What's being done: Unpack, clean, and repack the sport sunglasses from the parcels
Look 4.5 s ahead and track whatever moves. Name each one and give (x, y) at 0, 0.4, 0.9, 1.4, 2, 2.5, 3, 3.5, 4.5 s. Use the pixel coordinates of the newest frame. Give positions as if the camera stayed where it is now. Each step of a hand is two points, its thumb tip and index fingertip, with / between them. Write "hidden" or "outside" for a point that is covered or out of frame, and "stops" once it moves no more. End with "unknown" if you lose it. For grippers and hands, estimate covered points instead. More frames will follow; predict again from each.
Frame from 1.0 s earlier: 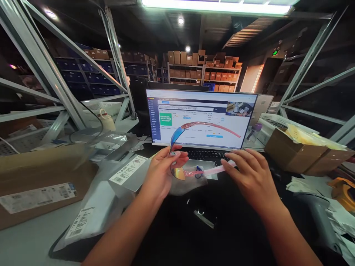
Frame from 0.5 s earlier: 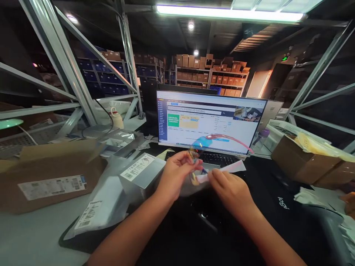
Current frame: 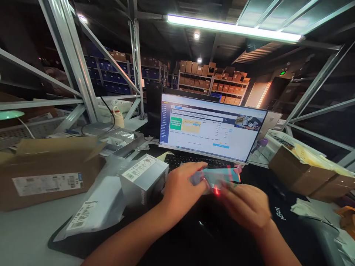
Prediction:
pink mirrored sport sunglasses: (217, 179) (222, 183) (221, 184) (234, 170) (259, 176) (253, 161) (233, 171) (254, 217) (232, 251)
grey drawstring pouch: (195, 190) (195, 190) (195, 190) (203, 186) (175, 187) (195, 190) (193, 206) (191, 206) (192, 201)
left hand: (202, 179)/(209, 165) (204, 181)/(215, 168) (209, 190)/(209, 153) (201, 176)/(197, 162) (214, 183)/(206, 182) (205, 204)/(209, 208) (190, 229)/(195, 222) (184, 221)/(184, 215) (197, 217)/(198, 229)
right hand: (229, 192)/(223, 194) (231, 180)/(230, 165) (234, 178)/(232, 176) (246, 171)/(246, 167) (273, 174)/(269, 170) (273, 170)/(273, 166) (252, 178)/(246, 175) (280, 252)/(272, 245) outside

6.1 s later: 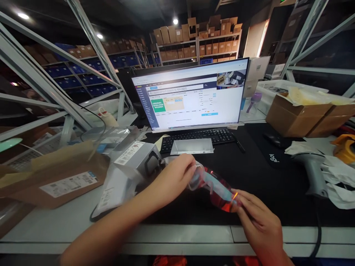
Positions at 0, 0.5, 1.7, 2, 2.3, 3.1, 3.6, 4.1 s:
pink mirrored sport sunglasses: (216, 189) (204, 195) (201, 195) (200, 200) (201, 201) (202, 195) (199, 198) (197, 194)
grey drawstring pouch: (191, 173) (188, 174) (182, 175) (186, 184) (187, 184) (190, 184) (180, 175) (176, 178)
left hand: (195, 167)/(194, 174) (186, 171)/(185, 179) (175, 179)/(177, 187) (192, 176)/(191, 181) (183, 182)/(191, 182) (198, 167)/(199, 175) (183, 192)/(181, 203) (182, 202)/(187, 211)
right hand: (238, 204)/(230, 196) (229, 212)/(216, 203) (224, 213)/(211, 201) (223, 217)/(209, 203) (224, 222)/(211, 203) (220, 204)/(210, 202) (213, 212)/(206, 207) (211, 207)/(205, 202)

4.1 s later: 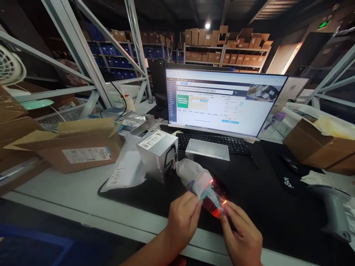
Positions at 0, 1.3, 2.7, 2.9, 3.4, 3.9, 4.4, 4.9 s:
grey drawstring pouch: (193, 176) (182, 176) (195, 181) (195, 176) (192, 180) (209, 184) (210, 178) (221, 178)
left hand: (196, 201)/(199, 211) (182, 196)/(185, 205) (186, 193)/(182, 199) (197, 208)/(194, 220) (200, 243)/(193, 252) (177, 208)/(170, 220) (188, 174)/(189, 181) (196, 195)/(200, 174)
right hand: (226, 214)/(221, 207) (190, 180)/(189, 178) (204, 193)/(197, 198) (205, 189)/(197, 192) (211, 185)/(207, 187) (264, 174)/(261, 178) (281, 168)/(278, 159) (220, 170)/(214, 149)

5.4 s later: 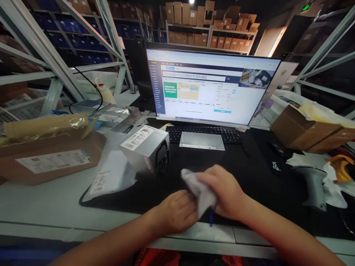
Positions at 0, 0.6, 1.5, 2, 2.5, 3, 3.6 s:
grey drawstring pouch: (200, 192) (200, 180) (206, 185) hidden hidden hidden hidden
black zippered glasses case: (202, 207) (197, 195) (217, 199) (225, 202) (217, 201) (215, 212) (224, 201)
left hand: (195, 210)/(203, 208) (195, 205)/(189, 184) (196, 195)/(209, 168) (206, 210)/(216, 181) (186, 194)/(182, 200) (229, 202)/(220, 213) (209, 207)/(209, 180)
right hand: (208, 191)/(198, 177) (207, 189)/(193, 171) (221, 227)/(217, 191) (220, 215)/(216, 174) (237, 214)/(223, 181) (222, 220)/(210, 194) (241, 191)/(234, 180)

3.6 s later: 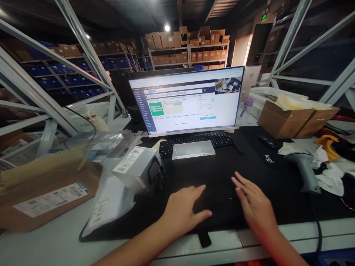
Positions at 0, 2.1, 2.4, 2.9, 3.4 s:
black zippered glasses case: (217, 205) hidden (223, 189) (211, 186) (214, 182)
silver box tray: (194, 150) (206, 175) (215, 197) (212, 192) (216, 189)
left hand: (208, 215)/(205, 187) (198, 191)/(199, 196) (201, 209)/(196, 214) (200, 204)/(200, 196) (145, 178)/(126, 163)

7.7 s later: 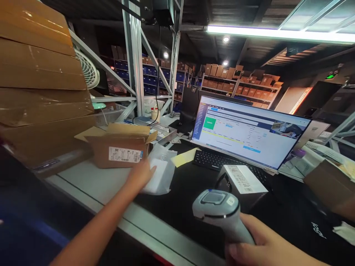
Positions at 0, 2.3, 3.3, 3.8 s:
left hand: (156, 167)/(154, 166) (154, 168)/(151, 172) (151, 167)/(146, 170) (183, 157)/(180, 153)
right hand: (223, 246)/(212, 226) (333, 221)/(343, 225) (305, 200)/(309, 198) unknown

